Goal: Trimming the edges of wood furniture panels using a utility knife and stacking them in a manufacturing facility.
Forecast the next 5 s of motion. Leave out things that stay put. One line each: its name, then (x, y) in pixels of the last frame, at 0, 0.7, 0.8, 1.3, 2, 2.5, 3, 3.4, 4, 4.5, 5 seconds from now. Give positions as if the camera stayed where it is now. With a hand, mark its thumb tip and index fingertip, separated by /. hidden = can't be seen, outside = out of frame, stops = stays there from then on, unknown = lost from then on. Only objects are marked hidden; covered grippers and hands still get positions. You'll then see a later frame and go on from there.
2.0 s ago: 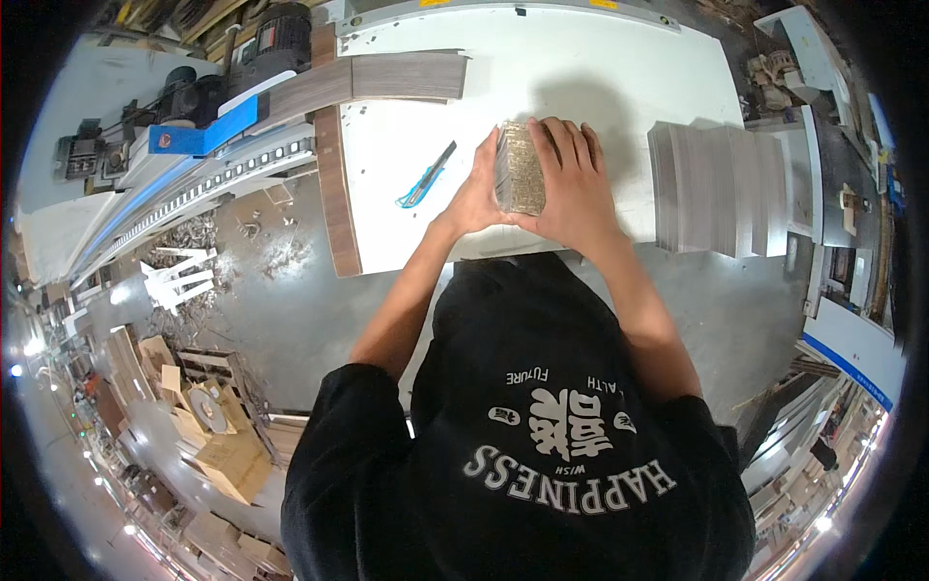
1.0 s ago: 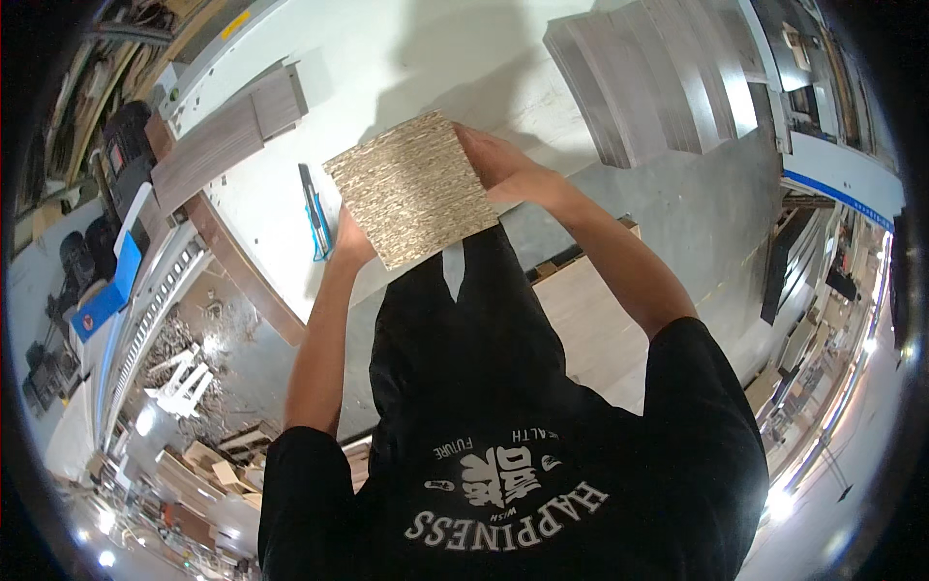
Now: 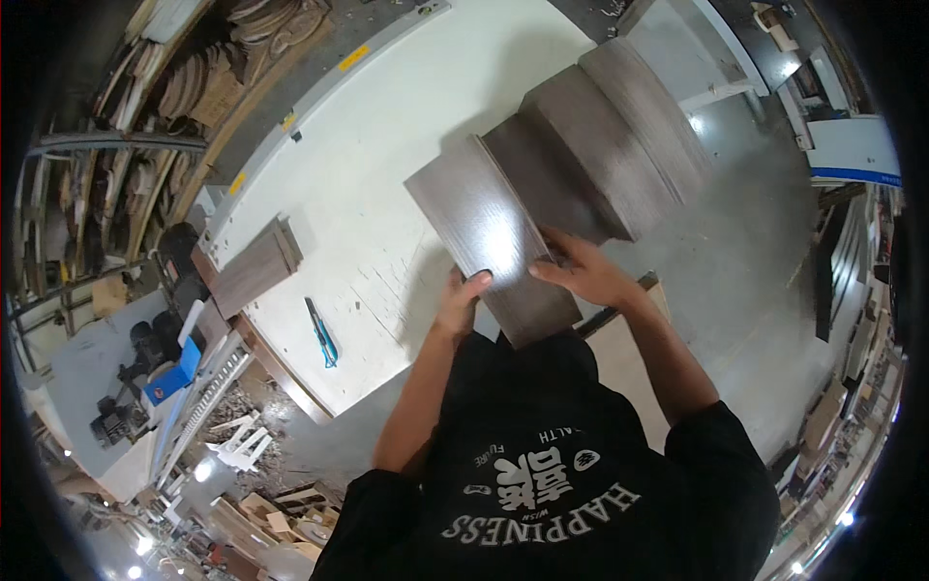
thick stack of grey wood-grain panels: (491, 240) (529, 196) (531, 195) (535, 185) stops
left hand: (488, 275)/(481, 250) (540, 191)/(496, 198) (539, 190)/(482, 186) (526, 216)/(465, 200) (450, 252)/(410, 241) (451, 270)/(413, 259) (455, 296)/(425, 282) (414, 307)/(403, 297) (275, 317)/(229, 297) (235, 324)/(212, 282) (270, 282)/(254, 237)
right hand: (533, 270)/(538, 231) (632, 122)/(669, 96) (629, 123)/(666, 96) (604, 147)/(649, 92) (545, 218)/(573, 130) (590, 179)/(619, 104) (589, 175)/(613, 108) (584, 194)/(612, 141) (463, 344)/(451, 312) (501, 358)/(505, 329) (459, 364)/(460, 333)

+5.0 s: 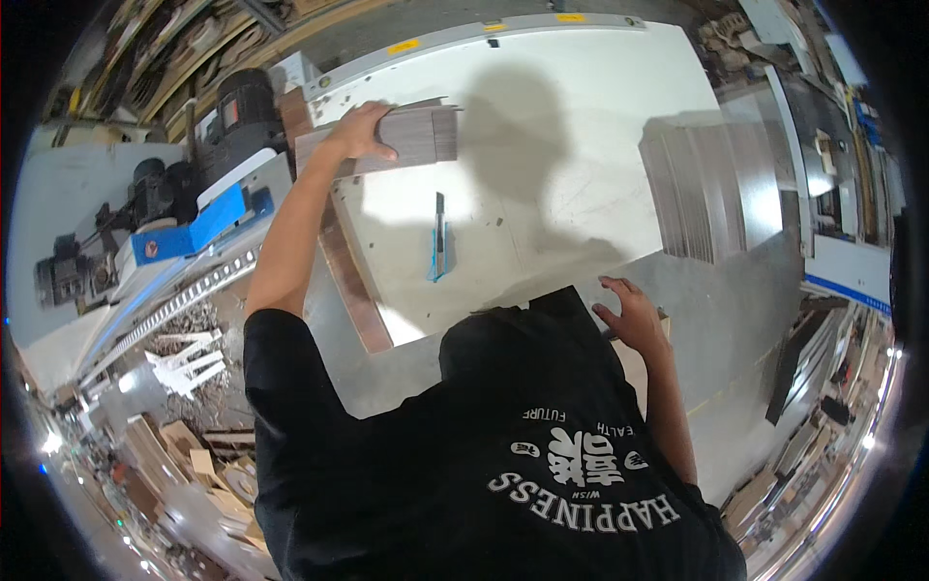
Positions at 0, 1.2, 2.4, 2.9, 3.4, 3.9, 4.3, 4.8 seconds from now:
small stack of grey wood-grain panels: (399, 137) (466, 165) (574, 215) (586, 214) (620, 211) (583, 205) (589, 196) (582, 196)
left hand: (390, 162)/(390, 108) (453, 194)/(435, 152) (490, 201)/(489, 185) (582, 225)/(553, 164) (585, 235)/(583, 185) (567, 233)/(538, 187) (571, 229)/(539, 178) (570, 231)/(537, 179)
right hand: (597, 308)/(605, 281) (611, 304)/(619, 280) (602, 243)/(614, 207) (605, 236)/(626, 204) (645, 238)/(660, 193) (598, 231)/(599, 178) (609, 228)/(612, 166) (584, 239)/(583, 198)

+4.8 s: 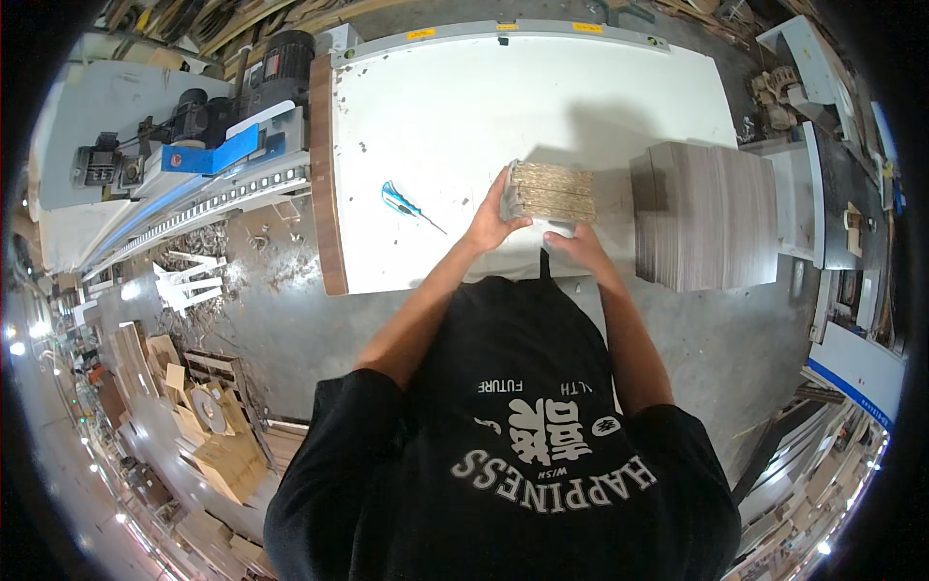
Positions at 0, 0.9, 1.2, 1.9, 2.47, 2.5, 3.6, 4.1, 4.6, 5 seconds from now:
small stack of grey wood-grain panels: (550, 193) (545, 202) (541, 210) (542, 191) (539, 189) (542, 190) (535, 185) (541, 191) stops
blue utility knife: (406, 205) (406, 205) (406, 205) (406, 205) (406, 205) (406, 205) (406, 205) (400, 223) (435, 182) (511, 156)
left hand: (532, 225)/(509, 169) (530, 225)/(499, 178) (533, 225)/(499, 174) (521, 224)/(501, 174) (519, 222)/(504, 174) (519, 221)/(504, 173) (514, 216)/(504, 176) (400, 231)/(406, 210) (441, 186)/(427, 181) (500, 135)/(512, 144)
right hand: (545, 236)/(556, 198) (534, 224)/(536, 209) (539, 221)/(540, 206) (536, 220)/(542, 206) (540, 219)/(543, 207) (540, 218)/(543, 208) (513, 215)/(537, 145) (517, 215)/(540, 160) stops

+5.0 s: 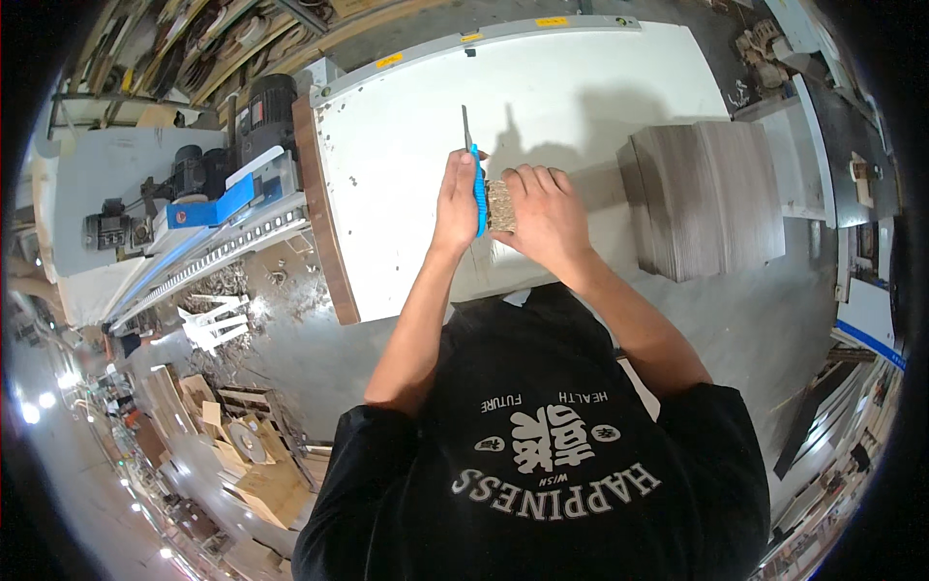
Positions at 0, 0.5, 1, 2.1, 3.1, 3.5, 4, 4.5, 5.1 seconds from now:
blue utility knife: (478, 177) (475, 154) (474, 171) (481, 251) (463, 241) (461, 218) (388, 157) (458, 184) (453, 228)
left hand: (467, 156)/(484, 161) (483, 156)/(470, 165) (469, 160)/(472, 168) (488, 267)/(474, 242) (482, 250)/(475, 213) (475, 227)/(471, 192) (399, 156)/(387, 141) (464, 189)/(468, 166) (460, 233)/(499, 210)

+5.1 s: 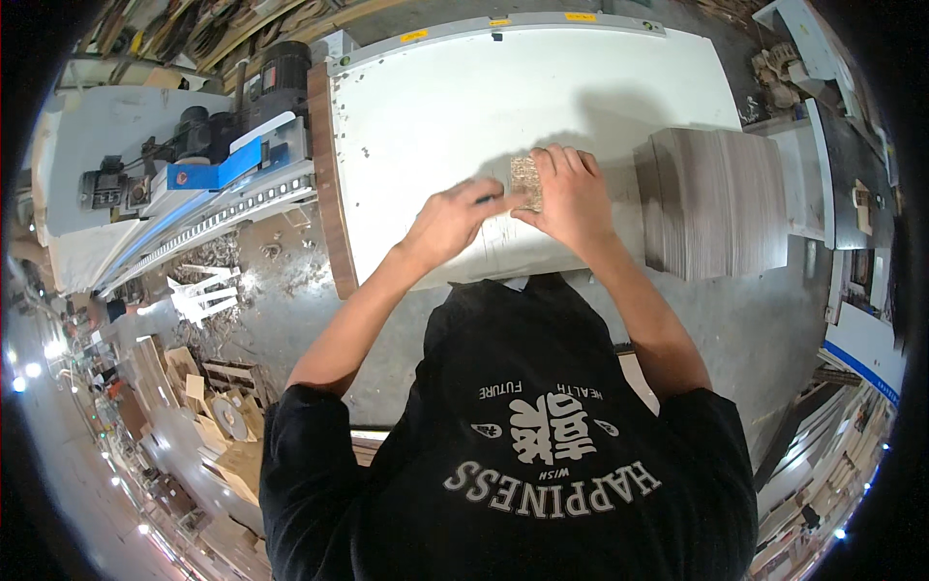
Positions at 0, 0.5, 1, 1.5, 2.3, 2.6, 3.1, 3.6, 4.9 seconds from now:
small stack of grey wood-grain panels: (539, 183) (531, 187) (524, 194) (550, 196) (621, 209) stops
blue utility knife: (472, 205) (450, 209) (476, 240) stops
left hand: (480, 210)/(524, 189) (452, 215)/(466, 191) (529, 221)/(519, 170) (542, 229)/(528, 196) (596, 206)/(583, 205) (583, 208)/(567, 193) (585, 221)/(568, 200) (545, 233)/(545, 216) (367, 228)/(334, 237)
right hand: (520, 211)/(534, 155) (521, 215)/(540, 156) (515, 221)/(536, 163) (556, 206)/(599, 167) (610, 271)/(598, 266) (610, 267)/(603, 264) (604, 273)/(602, 269) (617, 289)/(612, 287) (546, 284)/(543, 296)

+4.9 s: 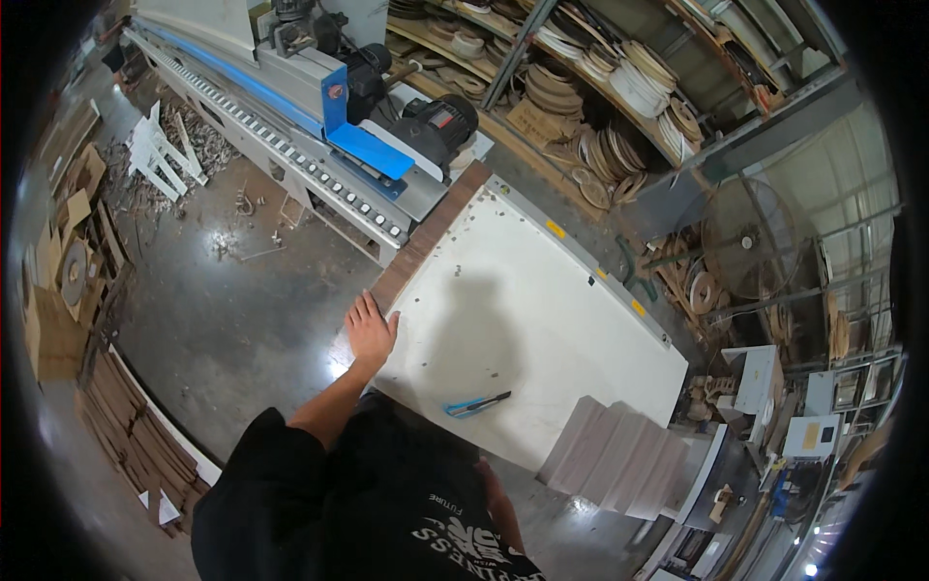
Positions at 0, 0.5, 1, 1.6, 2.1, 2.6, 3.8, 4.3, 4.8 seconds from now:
left hand: (396, 314)/(364, 291) (397, 314)/(368, 291) (394, 320)/(368, 289) (388, 318)/(364, 292) (388, 317)/(363, 291) (384, 320)/(359, 293) (377, 310)/(354, 281) stops
right hand: (483, 460)/(466, 465) (489, 473)/(488, 470) (495, 438)/(542, 424) (494, 441)/(542, 425) (491, 440)/(541, 426) (484, 438)/(534, 425) (473, 427)/(525, 418) stops

